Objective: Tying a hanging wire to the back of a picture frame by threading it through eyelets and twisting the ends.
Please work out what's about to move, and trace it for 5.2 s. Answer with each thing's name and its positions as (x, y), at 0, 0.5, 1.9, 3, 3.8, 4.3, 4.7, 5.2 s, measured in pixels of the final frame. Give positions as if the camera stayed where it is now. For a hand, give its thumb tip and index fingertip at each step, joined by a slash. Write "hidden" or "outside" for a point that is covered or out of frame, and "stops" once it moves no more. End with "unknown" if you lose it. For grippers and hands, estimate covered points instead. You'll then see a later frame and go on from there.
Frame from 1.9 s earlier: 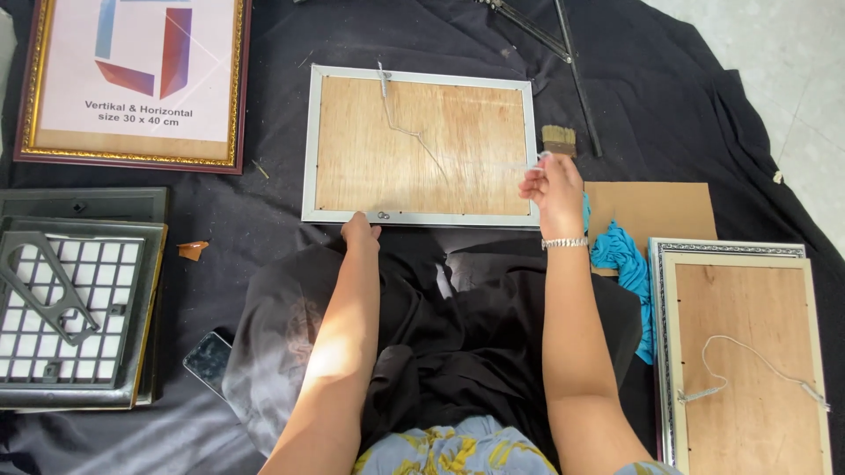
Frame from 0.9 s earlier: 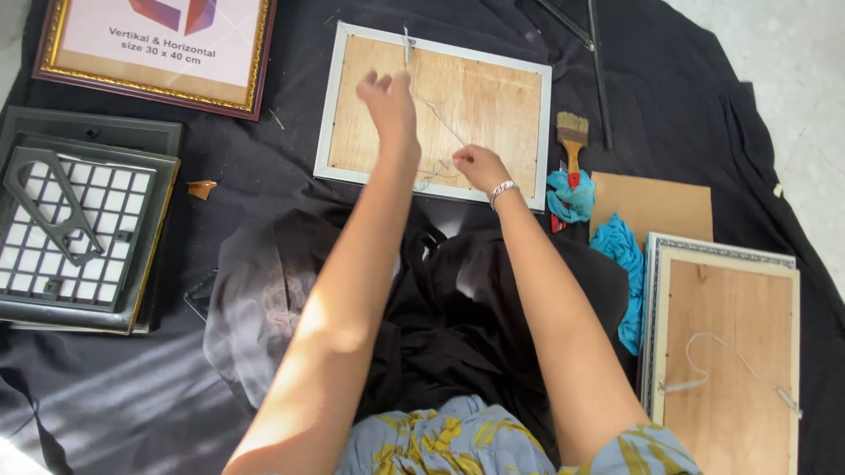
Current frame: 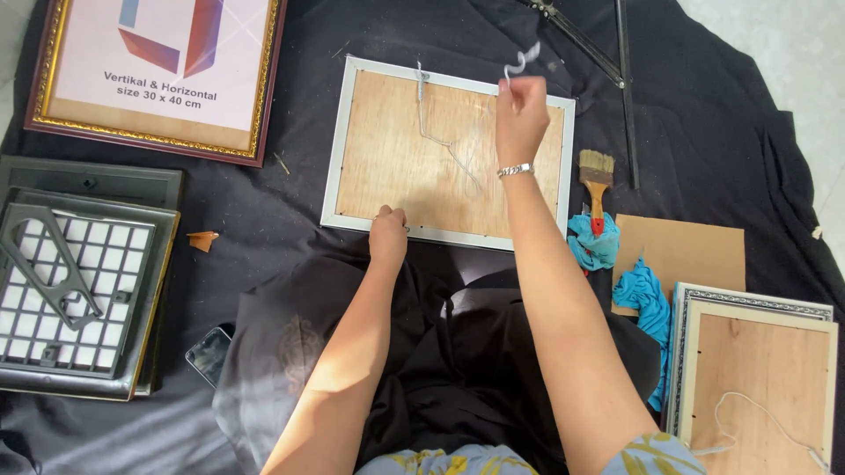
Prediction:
thin grey hanging wire: (478, 187) (469, 179) (468, 183) (472, 183) (470, 184) (465, 175) (422, 216) (424, 215)
left hand: (398, 229)/(400, 225) (402, 231)/(401, 229) (392, 228)/(397, 224) (398, 232)/(401, 227) (356, 194)/(360, 195) (378, 206)/(371, 193) (415, 231)/(415, 219) (414, 227)/(414, 225)
right hand: (504, 85)/(512, 87) (442, 216)/(436, 210) (412, 224)/(412, 222) (407, 228)/(410, 227) (415, 232)/(420, 208) (438, 186)/(435, 188) (552, 106)/(546, 105) (444, 218)/(431, 208)

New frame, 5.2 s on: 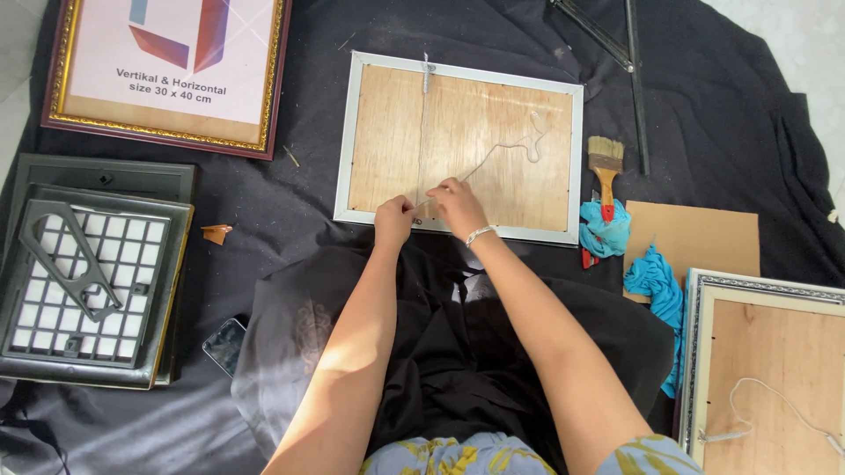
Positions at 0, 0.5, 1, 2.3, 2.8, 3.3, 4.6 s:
thin grey hanging wire: (422, 203) (421, 201) (416, 184) (409, 210) (399, 207) (396, 200) (404, 184)
left hand: (413, 215)/(412, 213) (406, 210)/(407, 214) (412, 208)/(407, 197) (397, 184)/(395, 183) (364, 153)/(361, 139) (349, 148)/(340, 133) (409, 207)/(407, 198)
right hand: (442, 205)/(429, 195) (434, 215)/(425, 188) (423, 175)/(429, 176) (433, 174)/(428, 171) (425, 224)/(427, 223) (394, 200)/(402, 200) (405, 172)/(408, 173)

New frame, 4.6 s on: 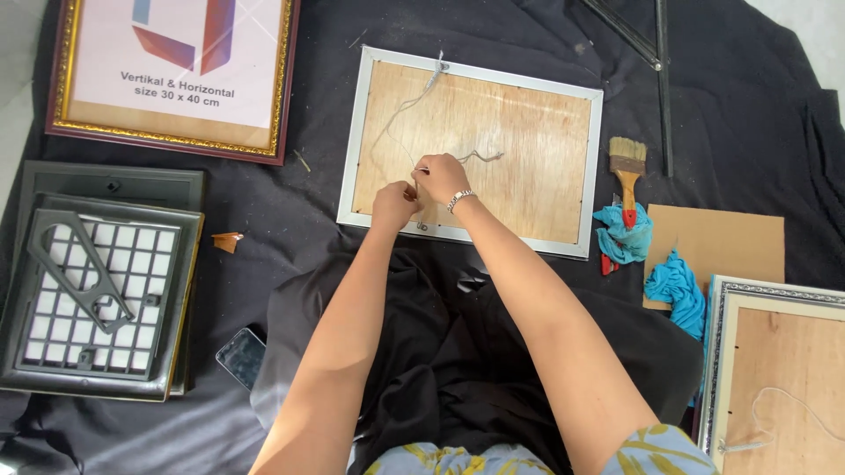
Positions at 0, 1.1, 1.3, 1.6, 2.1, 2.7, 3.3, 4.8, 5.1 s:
thin grey hanging wire: (413, 185) (417, 188) (418, 201) (421, 193) (422, 195) (420, 203) stops
right hand: (415, 174)/(418, 175) (450, 153)/(454, 153) (492, 159)/(487, 154) (427, 194)/(425, 191) (429, 195)/(429, 192) (426, 209)/(423, 206) (420, 225)/(414, 218) (486, 162)/(492, 175) (446, 194)/(438, 183)

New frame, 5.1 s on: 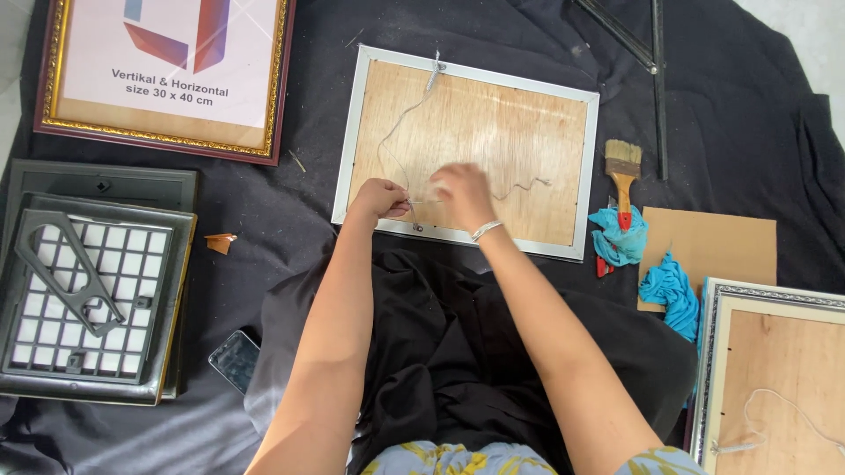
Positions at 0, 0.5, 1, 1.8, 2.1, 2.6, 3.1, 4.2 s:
thin grey hanging wire: (411, 201) (407, 196) (411, 194) (405, 197) (411, 197) (412, 203) (418, 211) (412, 220)
left hand: (405, 195)/(404, 194) (404, 196)/(404, 194) (403, 195)/(403, 194) (404, 194)/(405, 193) (410, 196)/(412, 196) (410, 201)/(412, 200) (415, 209)/(415, 208) (406, 216)/(406, 215)
right hand: (438, 190)/(430, 179) (409, 201)/(411, 201) (413, 200)/(417, 195) (404, 215)/(404, 206) (401, 218)/(408, 214) (404, 223)/(409, 219) (419, 227)/(418, 220) (474, 184)/(477, 185)

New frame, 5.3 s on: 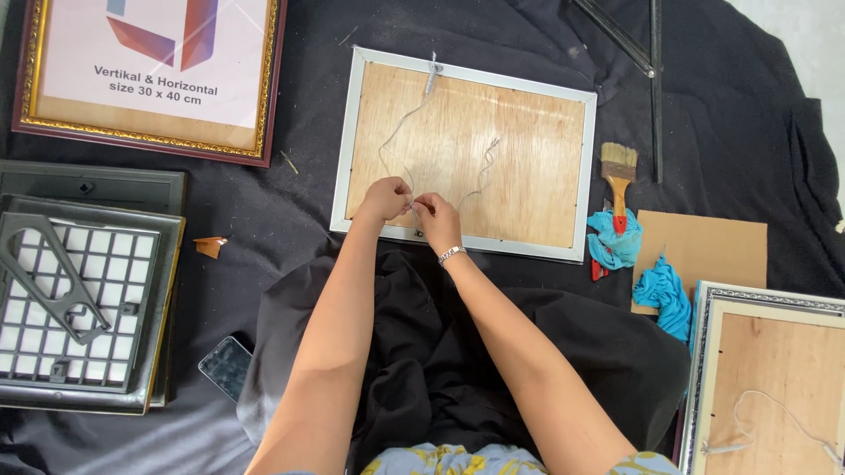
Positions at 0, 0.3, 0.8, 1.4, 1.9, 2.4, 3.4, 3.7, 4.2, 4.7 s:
right hand: (412, 205)/(416, 205) (413, 208)/(413, 202) (402, 219)/(409, 217) (422, 214)/(422, 215) (438, 186)/(437, 200) (478, 162)/(486, 166) (424, 202)/(426, 200) (425, 206)/(427, 203) (422, 209)/(419, 205) (405, 216)/(414, 217)

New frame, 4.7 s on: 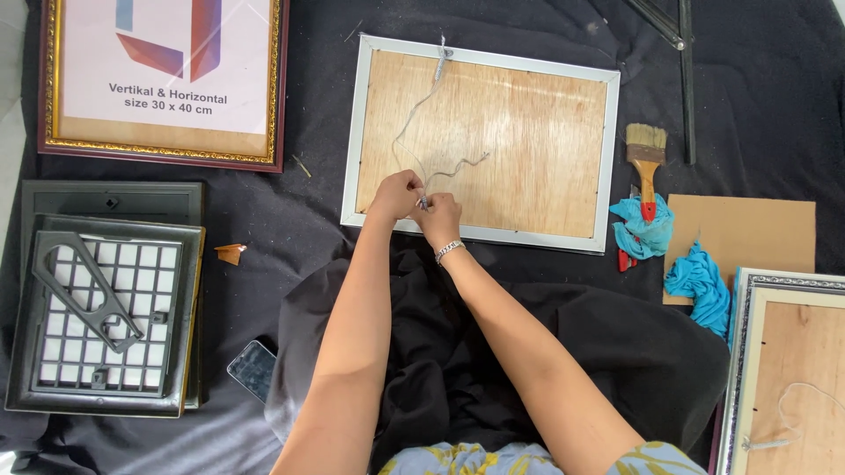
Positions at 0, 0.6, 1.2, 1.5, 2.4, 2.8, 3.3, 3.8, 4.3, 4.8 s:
right hand: (411, 212)/(420, 212) (454, 179)/(450, 197) (453, 183)/(447, 173) (425, 205)/(426, 201) (407, 219)/(417, 213) (429, 207)/(432, 207) (447, 189)/(450, 202) (455, 192)/(453, 183) (426, 210)/(430, 203) (430, 208)/(430, 204)

